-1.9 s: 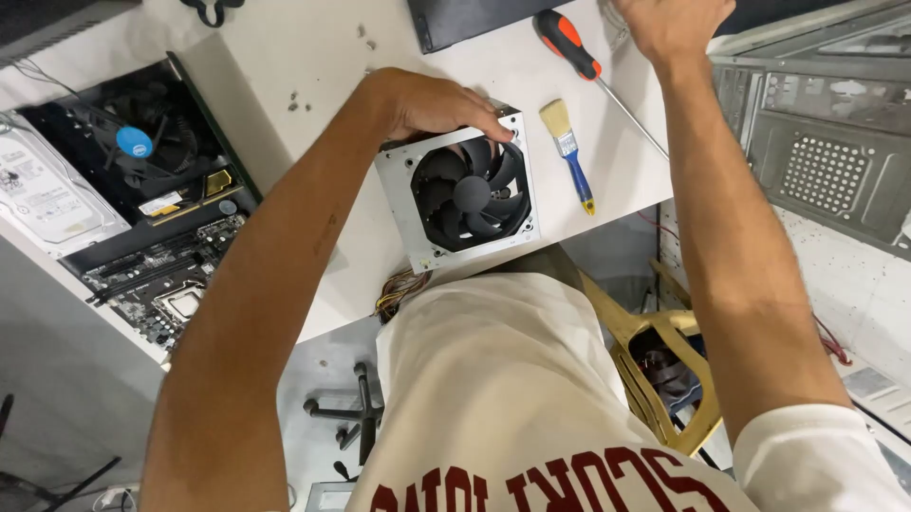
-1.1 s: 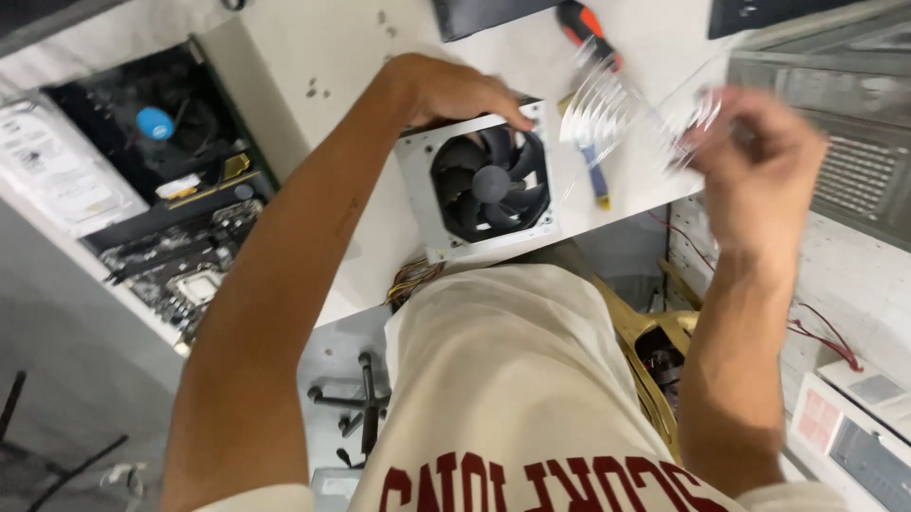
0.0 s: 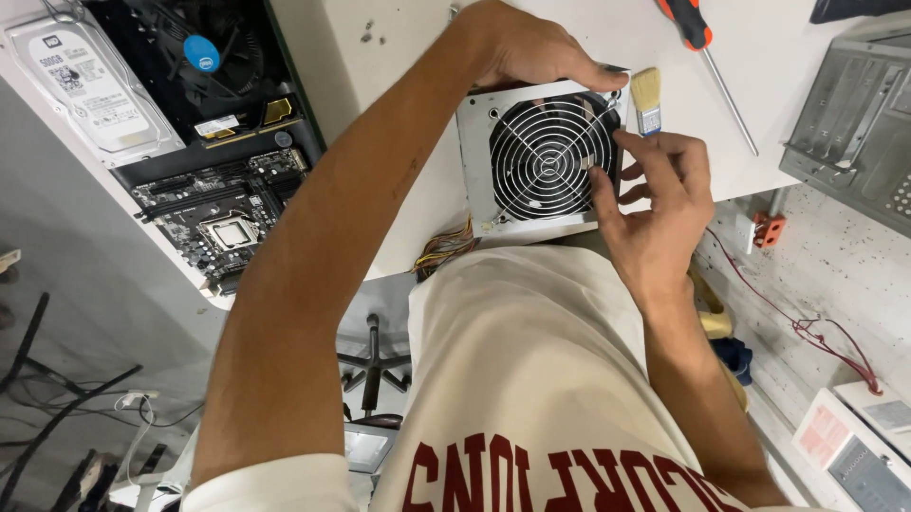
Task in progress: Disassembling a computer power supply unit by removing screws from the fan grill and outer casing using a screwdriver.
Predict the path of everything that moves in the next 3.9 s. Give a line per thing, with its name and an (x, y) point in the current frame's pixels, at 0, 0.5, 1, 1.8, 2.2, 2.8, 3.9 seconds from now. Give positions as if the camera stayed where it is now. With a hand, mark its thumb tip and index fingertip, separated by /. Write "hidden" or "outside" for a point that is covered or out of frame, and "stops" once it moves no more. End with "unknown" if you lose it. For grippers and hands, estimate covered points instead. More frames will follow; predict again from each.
small silver screw: hidden hidden hidden hidden (644, 76) (616, 97) (619, 94)
left hand: (631, 88)/(599, 116) (635, 75)/(597, 97) (640, 63)/(595, 93) (629, 61)/(583, 81) (639, 68)/(578, 58) (641, 75)/(586, 69) (640, 78)/(592, 74)
right hand: (598, 164)/(618, 136) (627, 152)/(637, 135) outside outside (641, 81)/(685, 60) (625, 97)/(644, 83) (632, 83)/(656, 75)

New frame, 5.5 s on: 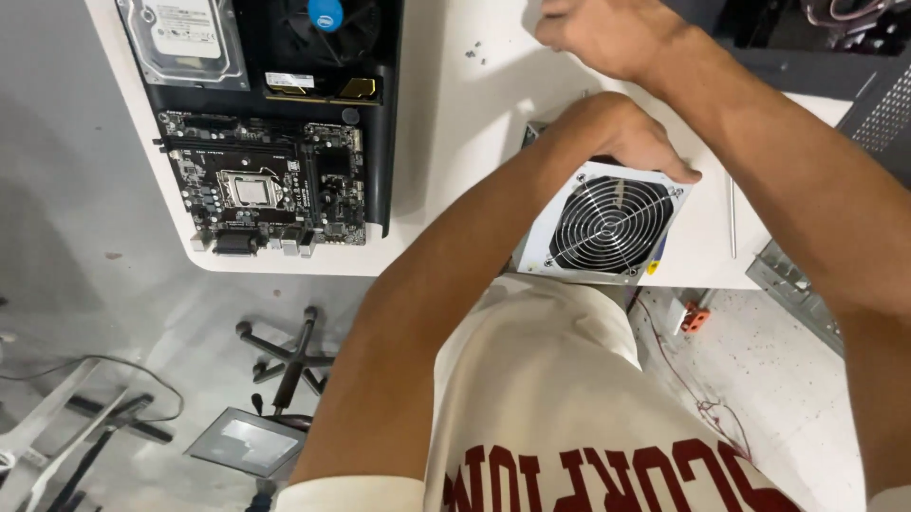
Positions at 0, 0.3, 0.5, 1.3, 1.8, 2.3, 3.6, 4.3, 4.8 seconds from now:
silver power supply unit with black fan: (601, 225) (601, 219) (593, 218) (581, 222) stops
round wire fan grill: (609, 226) (609, 222) (606, 223) (580, 231) (576, 233) (581, 233) stops
small silver screw: hidden hidden (607, 185) (575, 180) stops
left hand: (699, 182)/(654, 152) (701, 177)/(645, 162) (658, 180)/(639, 176) (690, 188)/(640, 191) (689, 189)/(654, 199) (692, 187)/(637, 187) (639, 174)/(633, 181) (652, 170)/(637, 178) (656, 173)/(641, 177)

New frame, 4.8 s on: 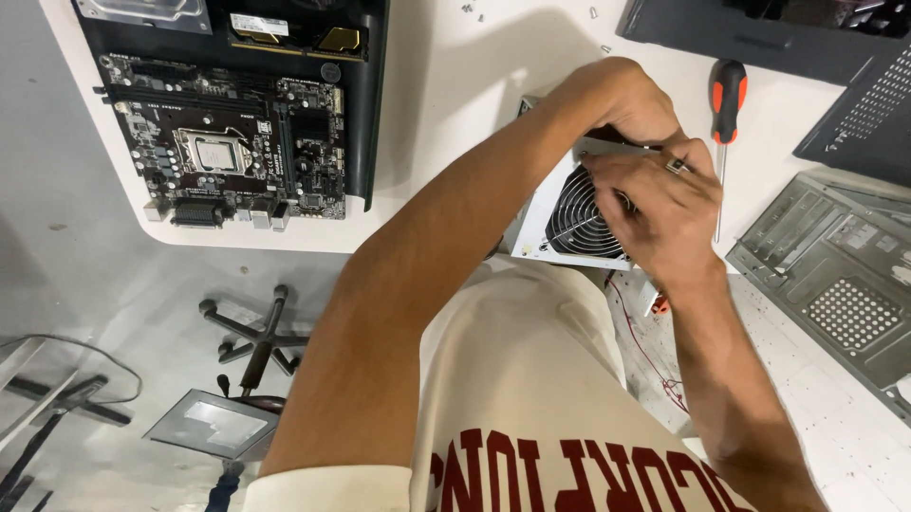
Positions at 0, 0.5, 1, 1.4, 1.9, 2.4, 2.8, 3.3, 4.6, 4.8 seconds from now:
round wire fan grill: (591, 212) (612, 208) stops
small silver screw: (594, 13) (594, 13) (627, 153) (653, 259) (635, 262) (629, 260) (629, 259) (630, 258) hidden hidden
small silver screw: (606, 48) (606, 48) (606, 48) hidden hidden hidden hidden hidden hidden (675, 69)
left hand: (670, 150)/(649, 155) (710, 161)/(666, 142) (706, 160)/(669, 139) (717, 166)/(660, 132) (715, 173)/(665, 135) (707, 168)/(655, 128) (706, 164)/(652, 130) (706, 162)/(653, 130) (707, 159)/(662, 143) (705, 169)/(661, 140)
right hand: (608, 164)/(601, 181) outside (622, 5)/(615, 2) (661, 256)/(678, 252) (640, 269)/(659, 264) (640, 267)/(644, 264) (629, 261)/(669, 249) (648, 264)/(669, 239) (625, 45)/(618, 35) (693, 61)/(686, 71)

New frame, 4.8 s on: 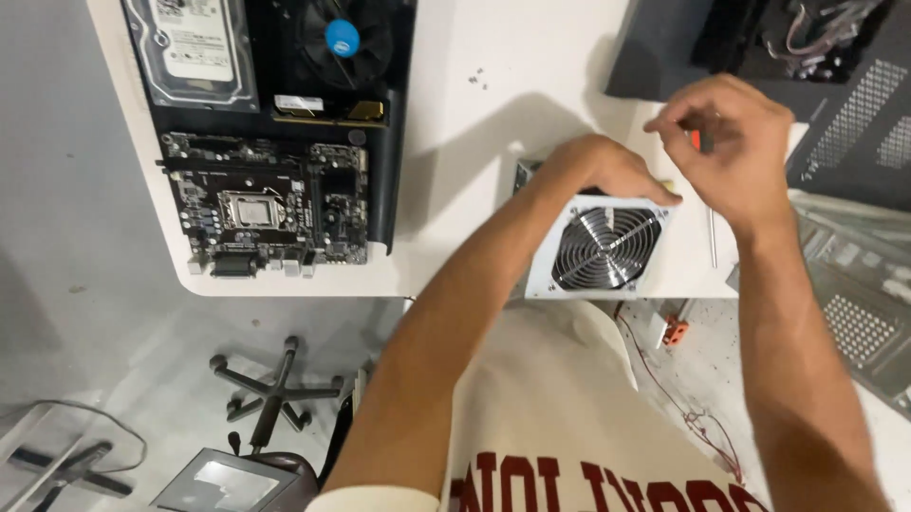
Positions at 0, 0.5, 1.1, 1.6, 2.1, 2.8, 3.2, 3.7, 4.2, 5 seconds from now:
silver power supply unit with black fan: (596, 245) (595, 249) (598, 239) (597, 243) (597, 252) (596, 252) (597, 252) (598, 254) (598, 251) (607, 271)
round wire fan grill: (605, 250) (605, 255) (609, 245) (607, 248) (605, 255) (603, 254) (606, 254) (607, 257) (607, 254) (613, 272)
small silver screw: (663, 213) (661, 220) (663, 213) (660, 216) (660, 220) (660, 220) (662, 217) (662, 221) (661, 217) (670, 233)
small silver screw: (648, 129) (578, 307) (547, 294) (546, 300) (559, 298) (556, 298) (557, 301) (555, 298) (556, 298) (560, 305)
left hand: (684, 208)/(644, 185) (681, 215)/(638, 176) (683, 216)/(643, 173) (680, 217)/(638, 179) (687, 218)/(633, 178) (686, 219)/(638, 193) (687, 216)/(638, 198) (688, 220)/(637, 203) (686, 215)/(635, 201) (698, 230)/(639, 233)
right hand: (661, 123)/(656, 131) (584, 307)/(579, 311) (547, 296)/(558, 298) (546, 305)/(551, 303) (564, 313)/(561, 308) (560, 310)/(561, 310) (559, 310)/(568, 308) (556, 303)/(564, 304) (556, 306)/(562, 303) (727, 172)/(730, 144)

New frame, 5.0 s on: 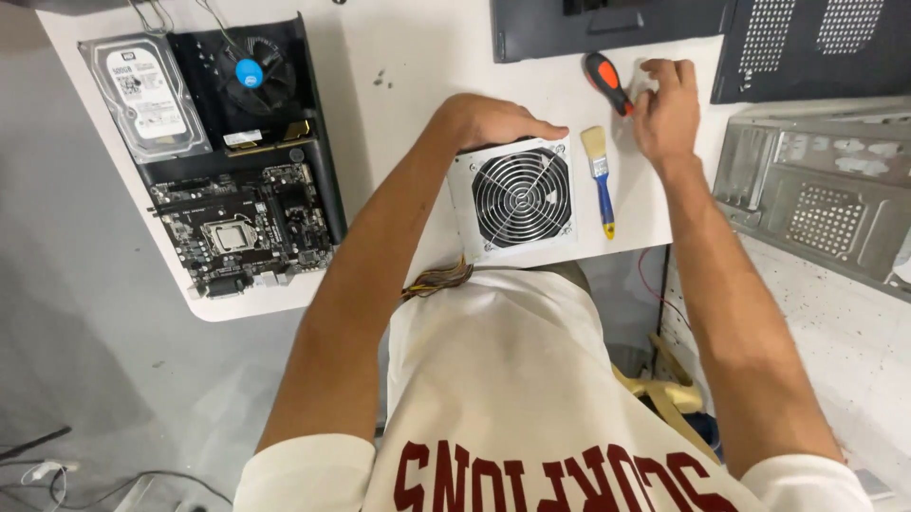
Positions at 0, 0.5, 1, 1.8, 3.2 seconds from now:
screwdriver with orange and black handle: (629, 112) (734, 77) (734, 133) (719, 149) (716, 136)
small silver screw: (559, 148) (559, 147) (559, 147) (550, 138) (536, 134)
left hand: (569, 132)/(543, 161) (566, 131)/(539, 135) (566, 129)/(538, 130) (569, 124)/(552, 139) (562, 120)/(540, 122)
right hand: (647, 93)/(640, 67) (759, 58)/(811, 25) (790, 140)/(753, 122) (777, 157)/(756, 134) (772, 136)/(752, 114)

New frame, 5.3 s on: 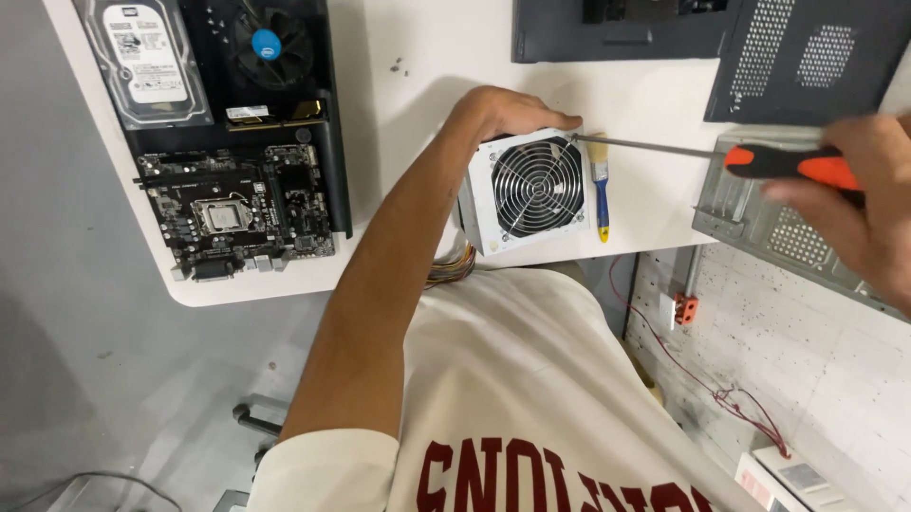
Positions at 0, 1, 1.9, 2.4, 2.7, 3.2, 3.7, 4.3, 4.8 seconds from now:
silver power supply unit with black fan: (530, 191) (527, 190) (524, 193) (531, 187) (532, 183) (534, 185) (532, 183) (536, 172) (532, 174)
screwdriver with orange and black handle: (727, 158) hidden (707, 150) (734, 159) (703, 183) (638, 232) (614, 240) (616, 254) (641, 265)
small silver screw: (575, 137) hidden (569, 143) (574, 134) (575, 131) (576, 134) (573, 132) (575, 118) (572, 119)
small silver screw: (579, 218) (577, 217) (572, 220) (579, 212) (581, 210) (587, 215) (587, 214) (594, 202) (588, 203)
left hand: (582, 120)/(549, 121) (580, 120)/(551, 122) (581, 125)/(555, 133) (582, 117)/(559, 121) (583, 114)/(551, 117) (591, 115)/(554, 124) (595, 112)/(564, 128) (592, 100)/(565, 110) (587, 100)/(558, 108)

